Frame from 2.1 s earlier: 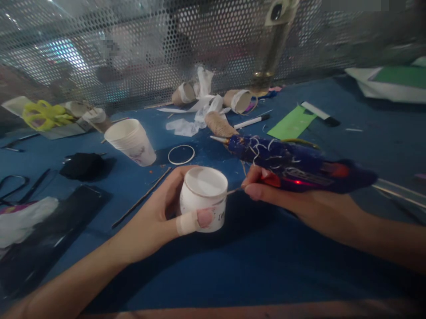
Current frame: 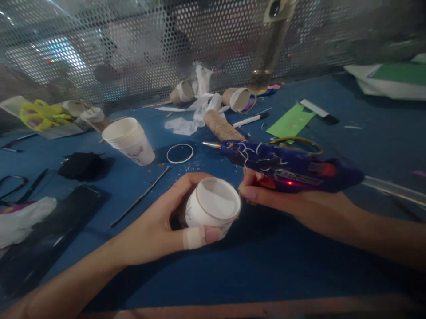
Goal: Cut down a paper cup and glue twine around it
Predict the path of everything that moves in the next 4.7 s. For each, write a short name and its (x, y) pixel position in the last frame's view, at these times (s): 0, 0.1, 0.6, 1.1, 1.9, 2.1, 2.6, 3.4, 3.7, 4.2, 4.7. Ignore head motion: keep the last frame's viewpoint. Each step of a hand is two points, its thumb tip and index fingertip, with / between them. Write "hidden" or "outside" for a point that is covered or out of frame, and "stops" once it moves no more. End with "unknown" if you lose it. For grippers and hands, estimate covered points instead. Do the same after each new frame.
cut-down white paper cup: (213, 208) (214, 209) (214, 208) (212, 204) (206, 193) (204, 195) (194, 192) (181, 186) (182, 187) stops
blue hot glue gun: (290, 168) (291, 169) (290, 169) (289, 168) (288, 166) (289, 169) (295, 184) (313, 191) (315, 200) (313, 214) (314, 219)
strand of jute twine: (240, 192) (240, 193) (241, 193) (239, 190) (233, 186) (231, 186) (222, 190) (222, 160) (222, 162) (222, 166) (222, 167)
left hand: (221, 235)/(220, 191) (221, 237)/(220, 189) (223, 236)/(220, 188) (218, 229)/(220, 183) (195, 183)/(207, 163) (205, 196)/(212, 167) (204, 202)/(202, 169) (185, 203)/(181, 158) (186, 202)/(183, 158) (190, 203)/(187, 163) (192, 205)/(186, 163)
right hand: (235, 189)/(246, 192) (235, 188)/(245, 194) (235, 187)/(245, 196) (237, 186)/(242, 192) (235, 184)/(239, 187) (236, 187)/(241, 188) (240, 197)/(241, 187) (256, 193)/(274, 200) (259, 204)/(283, 210) (261, 214)/(282, 213) (263, 213)/(285, 216)

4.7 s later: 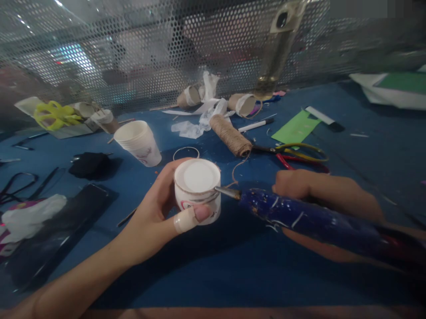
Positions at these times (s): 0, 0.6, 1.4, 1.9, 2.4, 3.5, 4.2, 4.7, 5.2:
cut-down white paper cup: (198, 191) (196, 192) (193, 196) (194, 196) (194, 197) (216, 205) (215, 204) (216, 206) (219, 210)
blue hot glue gun: (325, 224) (327, 222) (324, 221) (322, 223) (324, 218) (322, 197) (322, 186) (309, 182) (305, 182)
strand of jute twine: (234, 171) (233, 173) (233, 174) (233, 175) (234, 175) (248, 206) (247, 203) (247, 206) (247, 208)
left hand: (205, 206)/(199, 166) (203, 208)/(199, 166) (194, 212)/(198, 165) (197, 211)/(200, 167) (194, 211)/(200, 167) (224, 220)/(223, 182) (230, 220)/(222, 183) (226, 225)/(223, 185) (235, 228)/(225, 188)
right hand: (274, 216)/(296, 220) (272, 215)/(296, 219) (271, 214)/(296, 214) (276, 216)/(297, 220) (271, 216)/(295, 208) (256, 208)/(270, 194) (256, 201)/(262, 200) (253, 200)/(258, 203) (251, 201)/(254, 202)

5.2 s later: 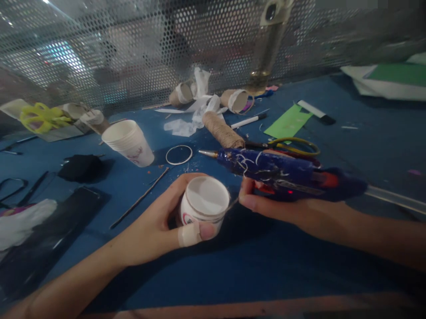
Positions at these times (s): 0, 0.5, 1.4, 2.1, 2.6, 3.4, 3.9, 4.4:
cut-down white paper cup: (205, 207) (207, 209) (209, 209) (210, 210) (207, 207) (187, 249) (142, 268) (170, 209)
blue hot glue gun: (289, 175) (288, 177) (287, 179) (288, 186) (287, 184) (277, 172) (269, 181) hidden
strand of jute twine: (234, 204) (234, 203) (235, 206) (235, 208) (235, 206) (237, 213) (230, 213) (215, 191)
left hand: (219, 225)/(212, 185) (223, 228)/(215, 186) (221, 232)/(218, 187) (225, 235)/(221, 191) (221, 223)/(219, 187) (179, 306)/(216, 202) unknown
right hand: (236, 197)/(241, 198) (235, 196)/(245, 198) (232, 203)/(247, 198) (235, 208)/(247, 195) (233, 211)/(248, 198) (239, 182)/(248, 176) (234, 196)/(245, 188) unknown

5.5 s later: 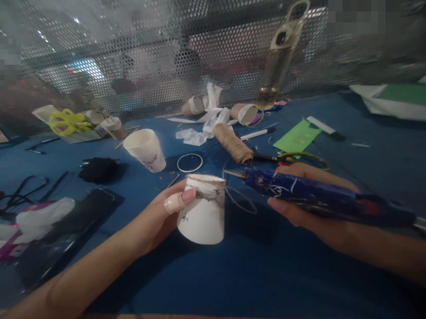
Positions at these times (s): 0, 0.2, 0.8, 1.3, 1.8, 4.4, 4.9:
blue hot glue gun: (321, 197) (325, 207) (327, 221) (329, 233) (328, 237) (326, 231) (324, 230)
strand of jute twine: (242, 198) (238, 204) (240, 209) (242, 215) (241, 216) (233, 220) (232, 222)
left hand: (196, 184)/(221, 182) (190, 184)/(216, 184) (192, 194)/(217, 181) (196, 206)/(208, 177) (202, 211)/(208, 176) (189, 211)/(206, 183) (184, 208)/(210, 185)

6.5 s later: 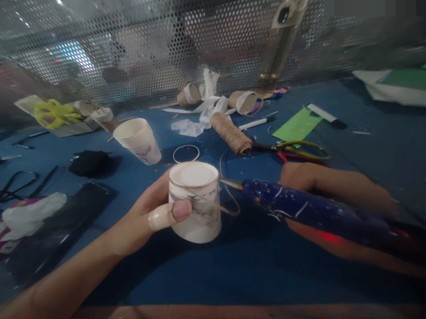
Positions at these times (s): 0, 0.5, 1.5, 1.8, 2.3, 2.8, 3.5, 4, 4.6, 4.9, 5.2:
cut-down white paper cup: (195, 202) (198, 199) (197, 195) (196, 196) (194, 197) (192, 201) (191, 196) (202, 191) (206, 190) stops
blue hot glue gun: (329, 216) (326, 223) (321, 229) (322, 226) (324, 214) (327, 208) (329, 190) (328, 193) (319, 196) (313, 196) (323, 190)
strand of jute twine: (229, 212) (232, 207) (226, 183) (231, 205) (231, 208) (223, 211) (220, 200) (235, 201) (240, 198) (239, 196) (239, 192)
left hand: (181, 201)/(203, 167) (193, 202)/(206, 174) (202, 203)/(199, 167) (198, 202)/(201, 168) (180, 197)/(201, 167) (184, 193)/(203, 174) (179, 175)/(204, 169) (208, 190)/(203, 164) (222, 194)/(206, 167) stops
right hand: (274, 206)/(300, 209) (283, 216)/(290, 219) (284, 201)/(292, 217) (282, 215)/(293, 217) (283, 203)/(301, 214) (274, 206)/(301, 212) (273, 189)/(296, 201) (254, 231)/(256, 183) (246, 215)/(259, 196) (248, 220)/(260, 191) (249, 202)/(261, 190)

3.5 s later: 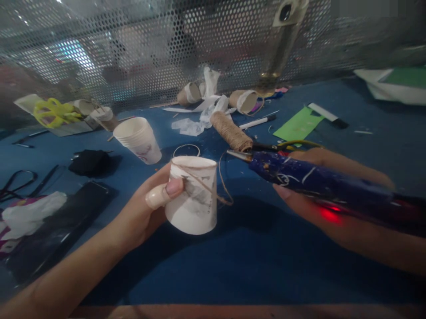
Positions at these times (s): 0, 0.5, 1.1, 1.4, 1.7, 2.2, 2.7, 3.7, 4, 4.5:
cut-down white paper cup: (192, 195) (204, 190) (207, 189) (208, 190) (208, 191) (209, 192) (212, 198) (219, 205) (223, 207) (227, 208)
blue hot glue gun: (333, 189) (333, 191) (323, 195) (317, 195) (328, 189) (333, 183) (320, 177) (314, 172) stops
strand of jute twine: (222, 199) (237, 200) (241, 197) (240, 195) (241, 191) (243, 189) (242, 191) (249, 196) (252, 195) (256, 195)
left hand: (180, 174)/(206, 167) (209, 189)/(204, 163) (224, 193)/(207, 166) (226, 195)/(210, 166) (226, 193)/(208, 165) (227, 195)/(212, 168) (233, 202)/(219, 176) (231, 211)/(228, 182) (233, 216)/(231, 185) (238, 213)/(234, 186)
right hand: (276, 188)/(299, 200) (257, 230)/(258, 181) (248, 214)/(261, 195) (250, 219)/(262, 190) (251, 201)/(264, 189) (253, 193)/(268, 184) (247, 192)/(258, 181) (247, 197)/(262, 192) (251, 197)/(267, 194) (255, 200)/(271, 192)

